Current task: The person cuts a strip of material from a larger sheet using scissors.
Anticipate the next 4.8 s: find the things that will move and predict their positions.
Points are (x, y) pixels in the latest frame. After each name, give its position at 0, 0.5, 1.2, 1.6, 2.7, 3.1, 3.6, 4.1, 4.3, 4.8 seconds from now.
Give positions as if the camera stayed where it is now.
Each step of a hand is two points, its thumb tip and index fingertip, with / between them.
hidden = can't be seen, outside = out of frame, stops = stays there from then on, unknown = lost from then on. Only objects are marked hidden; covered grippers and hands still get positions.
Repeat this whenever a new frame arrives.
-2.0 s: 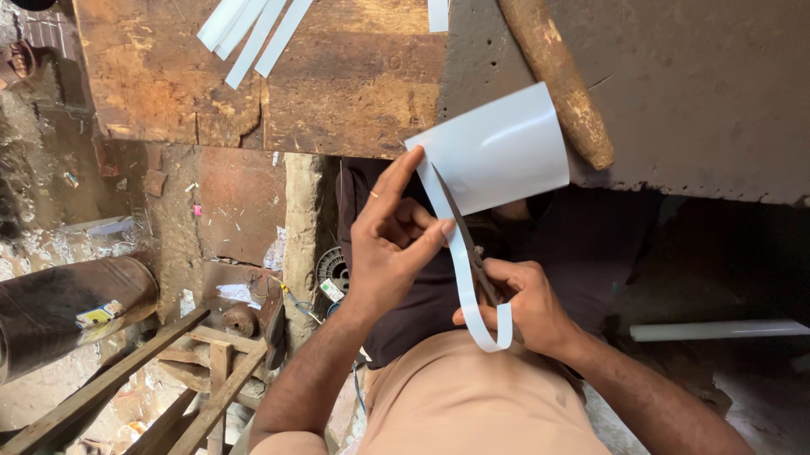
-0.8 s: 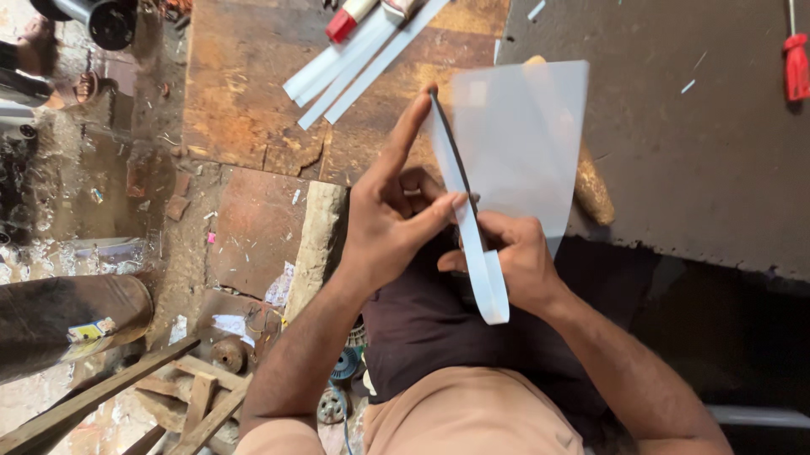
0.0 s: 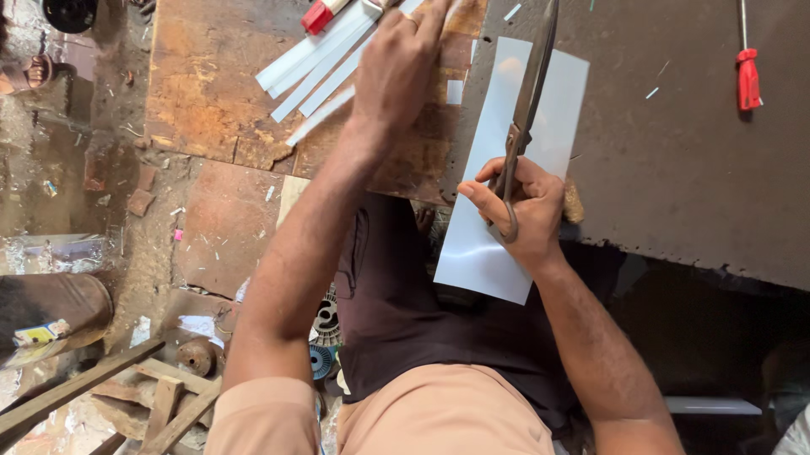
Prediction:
large metal scissors: (518, 139) (521, 137) (487, 131) (552, 133) (606, 287) (493, 341) (482, 328) (481, 327) (480, 328) (475, 323)
pale blue plastic sheet: (511, 171) (511, 171) (513, 162) (468, 159) (487, 158) (492, 170) (496, 176) (502, 169) (502, 168) (509, 171)
thick wooden stick: (567, 190) (567, 190) (567, 190) (528, 123) (536, 139) stops
narrow pale blue plastic strip: (344, 99) (339, 75) (339, 75) (339, 75) hidden hidden hidden hidden hidden hidden
left hand: (419, 35)/outside (434, 79)/(412, 27) (468, 261)/(460, 247) (450, 263)/(447, 238) (468, 259)/(465, 231) (466, 263)/(462, 223) (464, 267)/(460, 224) (464, 265)/(460, 222) (463, 266)/(458, 222) (461, 272)/(454, 223)
right hand: (468, 182)/(480, 180) (469, 183)/(482, 181) (453, 190)/(466, 183) (526, 160)/(550, 148) (507, 311)/(522, 308) (475, 401)/(487, 387) (460, 383)/(477, 369) (458, 380)/(478, 372) (458, 383)/(478, 372) (454, 377)/(474, 366)

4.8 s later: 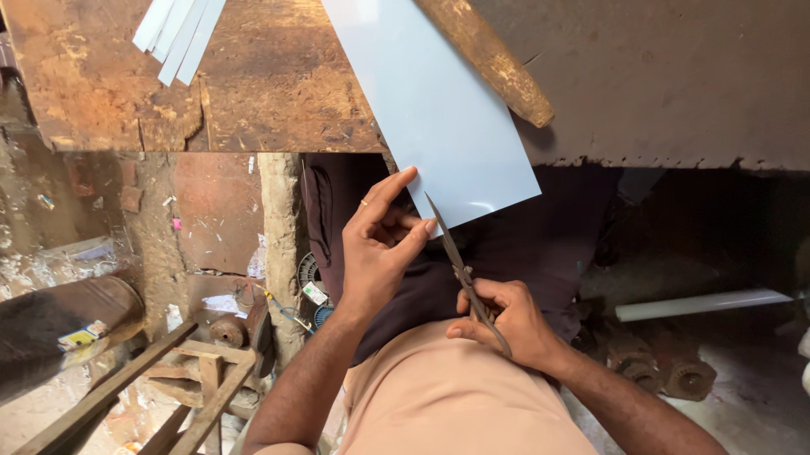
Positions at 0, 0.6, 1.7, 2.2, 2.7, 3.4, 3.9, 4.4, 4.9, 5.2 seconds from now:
large metal scissors: (462, 273) (459, 271) (453, 258) (451, 248) (449, 239) (444, 225) (443, 218) (441, 212) (428, 197) (430, 195)
pale blue plastic sheet: (437, 101) (428, 104) (415, 115) (419, 120) (420, 120) (422, 116) (428, 112) stops
narrow pale blue plastic strip: hidden (429, 227) (422, 226) (429, 231) (425, 223) (426, 223) (424, 213) stops
left hand: (431, 226)/(413, 172) (421, 208)/(400, 155) (418, 216)/(390, 154) (414, 201)/(382, 140) (418, 206)/(382, 142) (401, 174)/(362, 113) (405, 177)/(365, 112) (385, 154)/(343, 93) (382, 146)/(337, 82) (383, 146)/(337, 83)
right hand: (447, 334)/(469, 316) (445, 333)/(464, 316) (439, 319)/(461, 305) (439, 312)/(455, 290) (437, 304)/(459, 286) (432, 289)/(455, 271) (431, 280)/(468, 268) (433, 277)/(455, 262) (420, 266)/(450, 247) (424, 261)/(455, 248)

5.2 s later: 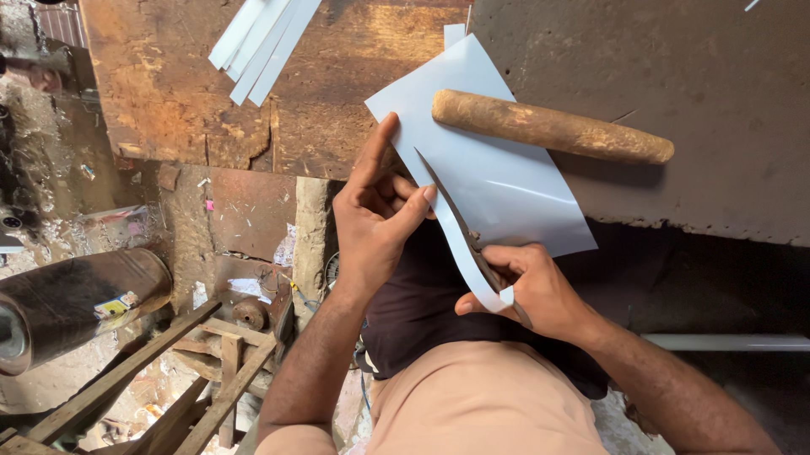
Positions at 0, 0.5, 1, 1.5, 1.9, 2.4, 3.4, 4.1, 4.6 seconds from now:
large metal scissors: (471, 238) (467, 224) (459, 215) (455, 210) (451, 206) (520, 136) (529, 118) (539, 80) (540, 331)
pale blue plastic sheet: (481, 159) (484, 161) (488, 164) (488, 161) (479, 151) (462, 164) (462, 164) (477, 176) (479, 151)
narrow pale blue plastic strip: (458, 248) (457, 236) (449, 241) (447, 239) (446, 239) (315, 44) (263, 31) hidden hidden
left hand: (430, 192)/(388, 120) (432, 191)/(388, 118) (422, 182)/(373, 106) (424, 185)/(374, 104) (419, 182)/(350, 95) outside outside (478, 250)/(472, 230) (476, 273)/(470, 252)
right hand: (459, 308)/(491, 295) (456, 293)/(489, 284) (450, 287)/(464, 267) (446, 278)/(465, 267) (444, 274)/(462, 265) (473, 202)/(494, 180) (477, 188)/(494, 172) (473, 141)/(491, 137) (515, 378)/(525, 379)

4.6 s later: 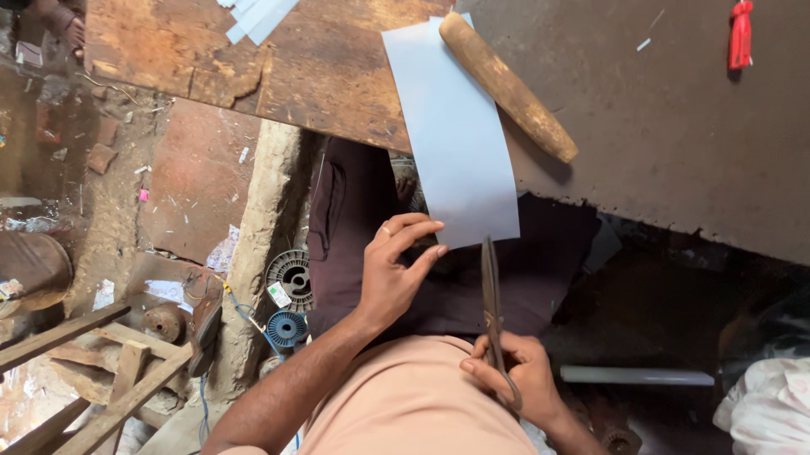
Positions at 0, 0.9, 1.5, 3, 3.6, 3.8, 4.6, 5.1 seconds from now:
large metal scissors: (492, 318) (459, 318) (459, 317) (456, 305) (450, 306) (450, 302) (451, 286) (452, 281)
pale blue plastic sheet: (457, 134) (449, 156) (450, 153) (448, 152) (444, 154) (444, 155) (445, 150) (444, 142)
left hand: (442, 247)/(440, 225) (438, 260)/(433, 213) (438, 261)/(433, 213) (442, 273)/(433, 210) (429, 238)/(421, 182) (433, 244)/(421, 184) (436, 252)/(424, 183) (427, 218)/(411, 158)
right hand: (467, 363)/(475, 366) (440, 376)/(456, 359) (438, 371)/(456, 359) (434, 362)/(453, 350) (427, 361)/(448, 351) (428, 355)/(448, 341) (427, 339)/(447, 330) (426, 337)/(447, 322)

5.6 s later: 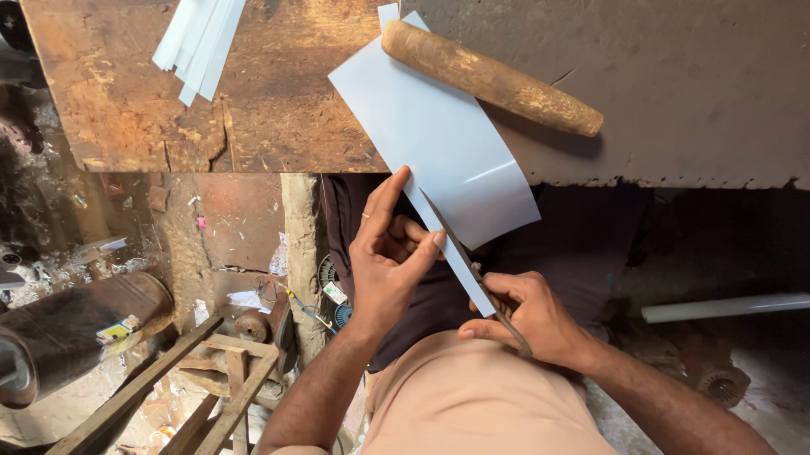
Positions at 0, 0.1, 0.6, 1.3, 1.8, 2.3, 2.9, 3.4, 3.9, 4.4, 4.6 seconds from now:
large metal scissors: (473, 270) (471, 265) (475, 263) (466, 239) (462, 233) (447, 212) (442, 198) (435, 192) (438, 187) (498, 105) (493, 94)
narrow pale blue plastic strip: (456, 259) (456, 260) (452, 257) (452, 243) (442, 234) (435, 226) (434, 224) (432, 217) (422, 213) (276, 86) (192, 13)
left hand: (439, 234)/(403, 169) (442, 241)/(406, 171) (414, 196)/(372, 135) (423, 197)/(379, 133) (410, 174)/(363, 112) (405, 170)/(356, 107) (405, 174)/(360, 109) (409, 182)/(351, 103) (383, 177)/(306, 102) outside outside
right hand: (460, 336)/(485, 319) (460, 332)/(488, 311) (462, 331)/(490, 312) (454, 303)/(495, 286) (455, 299)/(478, 280) (442, 279)/(464, 259) (434, 262)/(458, 252) (426, 255)/(436, 237) (433, 254)/(446, 241) (453, 175)/(468, 159) (450, 168)/(466, 154)

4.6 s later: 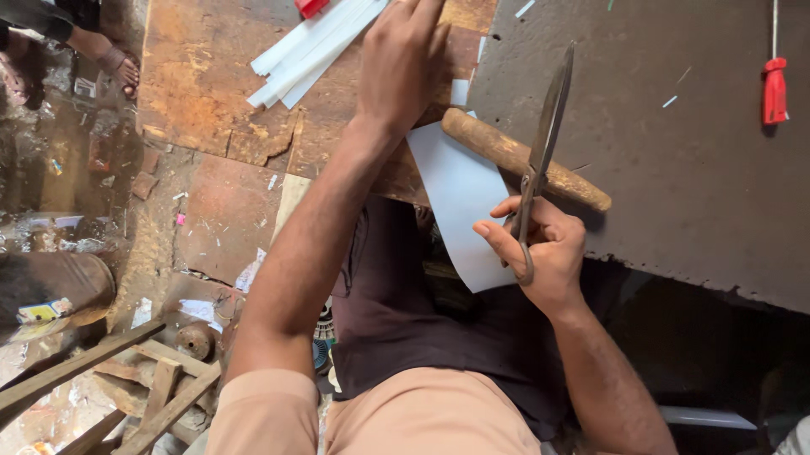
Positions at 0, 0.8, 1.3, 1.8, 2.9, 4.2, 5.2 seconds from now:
large metal scissors: (532, 177) (521, 180) (527, 181) (552, 166) (738, 166) (498, 355) (481, 338)
pale blue plastic sheet: (468, 202) (468, 202) (468, 202) (473, 217) (481, 200) (514, 165) (512, 188)
thick wooden stick: (526, 159) (526, 159) (526, 159) (526, 159) (679, 108) (690, 111) (690, 111)
left hand: (444, 22)/outside (437, 48)/outside (416, 111)/(412, 98) (472, 280)/(473, 277) (459, 274)/(458, 246) (480, 260)/(485, 233) (477, 280)/(484, 240)
right hand: (482, 225)/(496, 217) (476, 227)/(491, 218) (482, 227)/(495, 219) (496, 205)/(507, 198) (667, 160)/(729, 147) (468, 401)/(477, 386) (449, 380)/(465, 374)

